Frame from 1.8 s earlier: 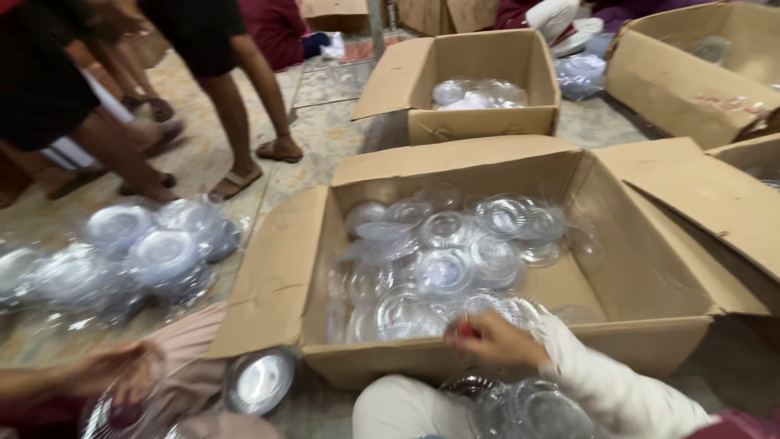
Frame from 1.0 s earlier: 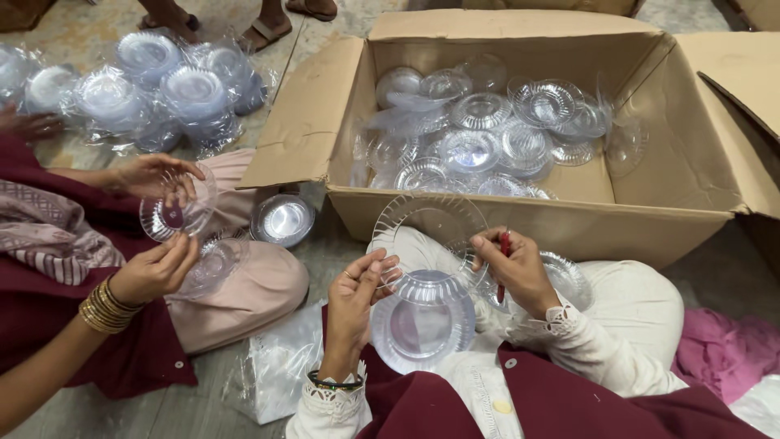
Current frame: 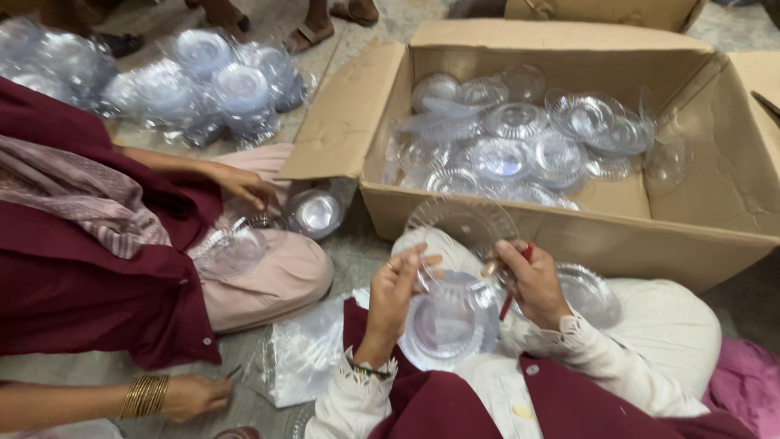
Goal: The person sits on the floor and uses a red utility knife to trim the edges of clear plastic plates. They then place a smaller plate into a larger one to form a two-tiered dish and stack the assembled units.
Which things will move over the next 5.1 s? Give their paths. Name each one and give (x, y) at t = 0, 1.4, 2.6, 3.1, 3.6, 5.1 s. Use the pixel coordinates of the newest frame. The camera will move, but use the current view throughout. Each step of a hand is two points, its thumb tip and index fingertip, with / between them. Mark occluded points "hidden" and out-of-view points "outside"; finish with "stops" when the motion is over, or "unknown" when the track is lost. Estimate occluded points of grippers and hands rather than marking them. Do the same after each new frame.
red utility knife: (519, 271) (580, 271) (581, 280) (591, 282) (580, 291) (527, 300)
clear ribbed plastic plate: (461, 248) (511, 249) (514, 253) (519, 246) (498, 263) (462, 257)
left hand: (413, 262)/(425, 246) (219, 204)/(240, 191) (232, 221)/(247, 210) (446, 286)/(451, 255) (441, 272)/(451, 266) (450, 285)/(457, 277)
right hand: (505, 246)/(495, 257) (558, 248)/(554, 252) (562, 259)/(559, 260) (571, 264)/(565, 264) (558, 278)/(540, 280) (499, 323)/(524, 306)

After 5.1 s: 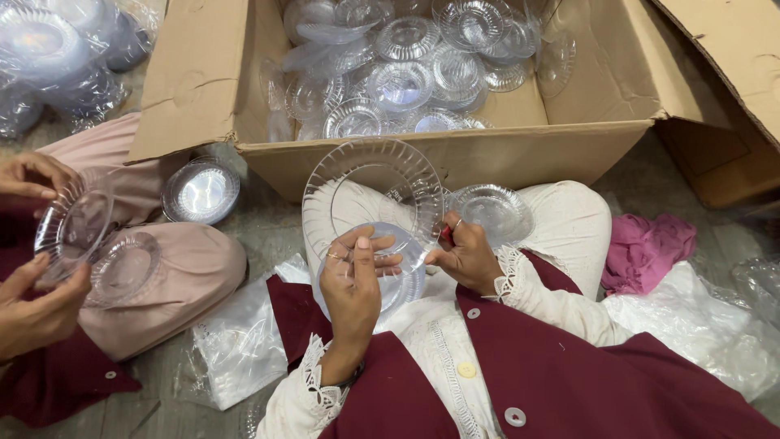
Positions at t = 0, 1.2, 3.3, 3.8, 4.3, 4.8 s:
red utility knife: (446, 234) (540, 208) hidden hidden hidden (461, 212)
clear ribbed plastic plate: (373, 207) (461, 188) (478, 217) stops
clear ribbed plastic plate: hidden (368, 277) (364, 277) (363, 279) (364, 278) (367, 252)
left hand: (364, 243)/(371, 231) (343, 234)/(329, 217) (338, 260)/(325, 246) (328, 254)/(318, 240) (317, 247)/(312, 250) (310, 225)/(318, 226)
right hand: (423, 264)/(445, 240) (512, 195)/(511, 196) unknown

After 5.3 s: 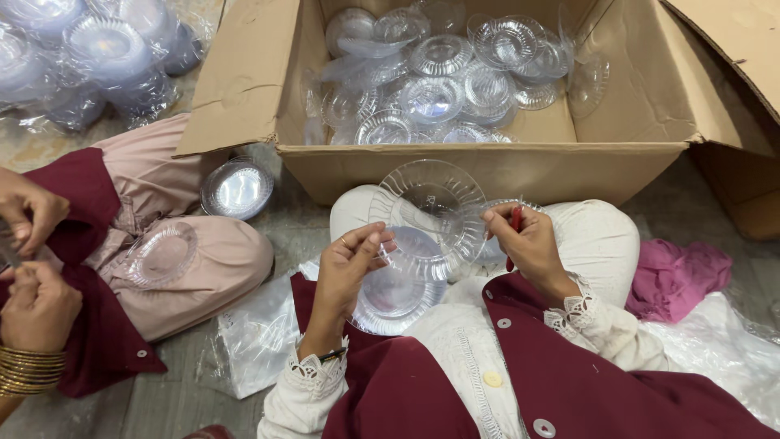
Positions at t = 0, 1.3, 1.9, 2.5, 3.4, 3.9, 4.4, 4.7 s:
red utility knife: (514, 229) (508, 226) (473, 247) (506, 218) (481, 236) (471, 245) (467, 243) (510, 226)
clear ribbed plastic plate: (429, 219) (412, 229) (406, 218) (424, 203) (414, 215) (409, 208) (407, 204) (442, 213)
left hand: (372, 236)/(382, 227) (382, 240)/(395, 240) (380, 236)/(393, 233) (387, 221)/(412, 215) (384, 223)/(399, 223) (382, 221)/(395, 218) (390, 227)/(400, 214) (415, 231)/(428, 221)
right hand: (490, 217)/(487, 222) (497, 235)/(490, 213) (455, 264)/(470, 242) (482, 205)/(479, 212) (452, 273)/(475, 224) (454, 261)/(472, 245) (442, 260)/(463, 249) (488, 228)/(490, 223)

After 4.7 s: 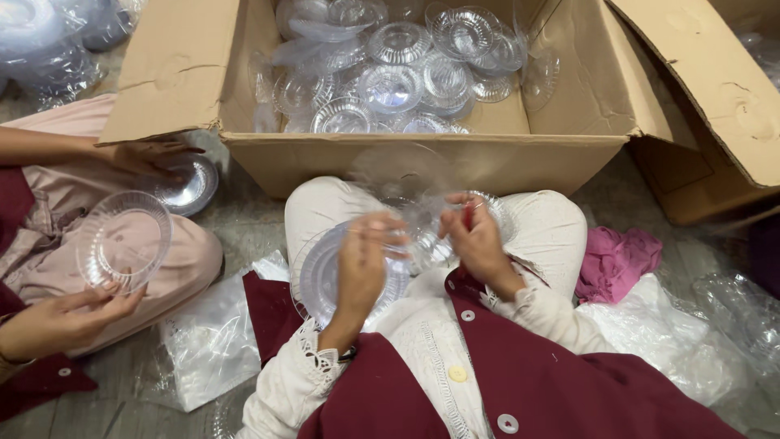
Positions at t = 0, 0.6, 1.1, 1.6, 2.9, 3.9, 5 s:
red utility knife: (468, 217) (501, 215) (449, 227) (485, 211) (433, 247) (438, 219) (579, 276)
clear ribbed plastic plate: (402, 205) (455, 221) (465, 223) (465, 223) (465, 223) hidden hidden
clear ribbed plastic plate: (353, 274) (356, 269) (367, 230) (404, 207) (377, 205) (465, 223) (524, 228)
clear ribbed plastic plate: hidden hidden (359, 277) (359, 277) (359, 277) (347, 253) hidden
left hand: (375, 223)/(387, 213) (323, 236)/(319, 233) (304, 210)/(325, 214) (336, 221)/(353, 213) (340, 209)/(354, 207) (289, 215)/(287, 220) unknown
right hand: (448, 219)/(449, 214) (477, 218)/(494, 204) (423, 221)/(414, 222) (461, 195)/(456, 196) (418, 275)/(430, 248) (417, 228)/(420, 213) (564, 257)/(561, 258)

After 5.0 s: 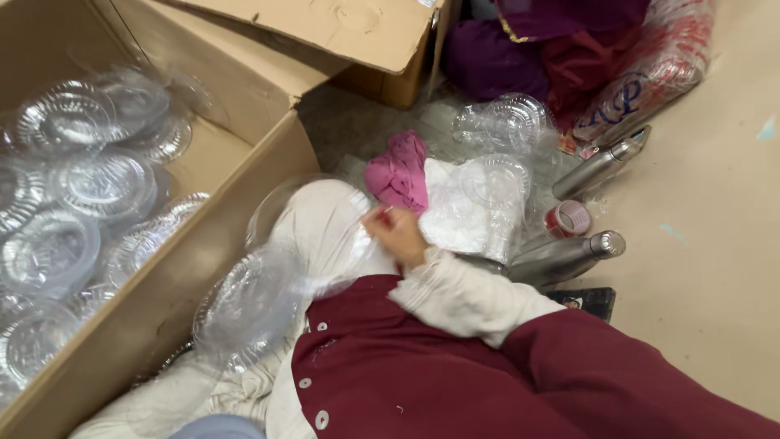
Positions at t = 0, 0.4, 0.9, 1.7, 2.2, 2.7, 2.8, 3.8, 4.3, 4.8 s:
red utility knife: (385, 219) (465, 180) (308, 111) (293, 168) (269, 307) (307, 243) (293, 231) (292, 232) (244, 263) (283, 309)
clear ribbed plastic plate: (312, 235) (433, 120) (217, 71) (181, 151) (248, 304) (248, 304) (248, 304) (248, 304) hidden hidden
clear ribbed plastic plate: hidden hidden hidden outside (206, 414) (223, 284) (233, 281) (220, 292) (243, 301) (268, 281)
right hand: (362, 219)/(363, 219) (457, 144)/(456, 149) (266, 71)/(277, 77) (255, 155)/(259, 156) (257, 326)/(256, 324) (273, 249)/(278, 254) (271, 243)/(277, 235) (264, 248)/(267, 247) (230, 287)/(228, 271) (284, 319)/(273, 309)

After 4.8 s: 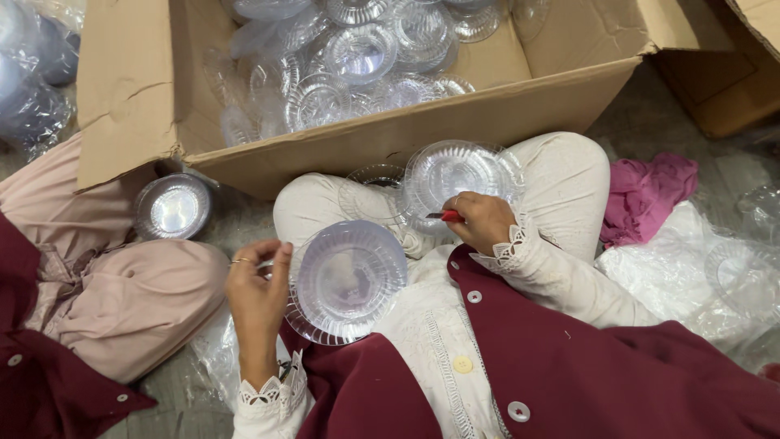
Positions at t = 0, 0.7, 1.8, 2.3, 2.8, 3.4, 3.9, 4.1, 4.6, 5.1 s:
red utility knife: (451, 216) (455, 243) (488, 204) (443, 235) (495, 181) (446, 240) (470, 231) (460, 211) (484, 178) (506, 170)
clear ribbed plastic plate: (461, 187) (458, 187) (378, 184) (372, 184) (393, 194) (371, 192) (340, 210) (351, 211) (400, 229) (461, 187)
left hand: (288, 245)/(279, 246) (295, 233)/(291, 231) (359, 217)/(368, 205) (356, 215)/(367, 204) (371, 223)/(389, 217) (353, 224)/(375, 215) (331, 235)/(348, 234) (340, 236)/(357, 237) (359, 241)/(378, 244) (310, 252)/(299, 240)
right hand: (446, 223)/(445, 209) (461, 251)/(457, 223) (468, 224)/(471, 193) (431, 237)/(433, 229) (469, 200)/(473, 187) (430, 258)/(445, 244) (437, 242)/(449, 225) (424, 245)/(437, 200) (464, 188)/(452, 180) (487, 175)/(498, 168)

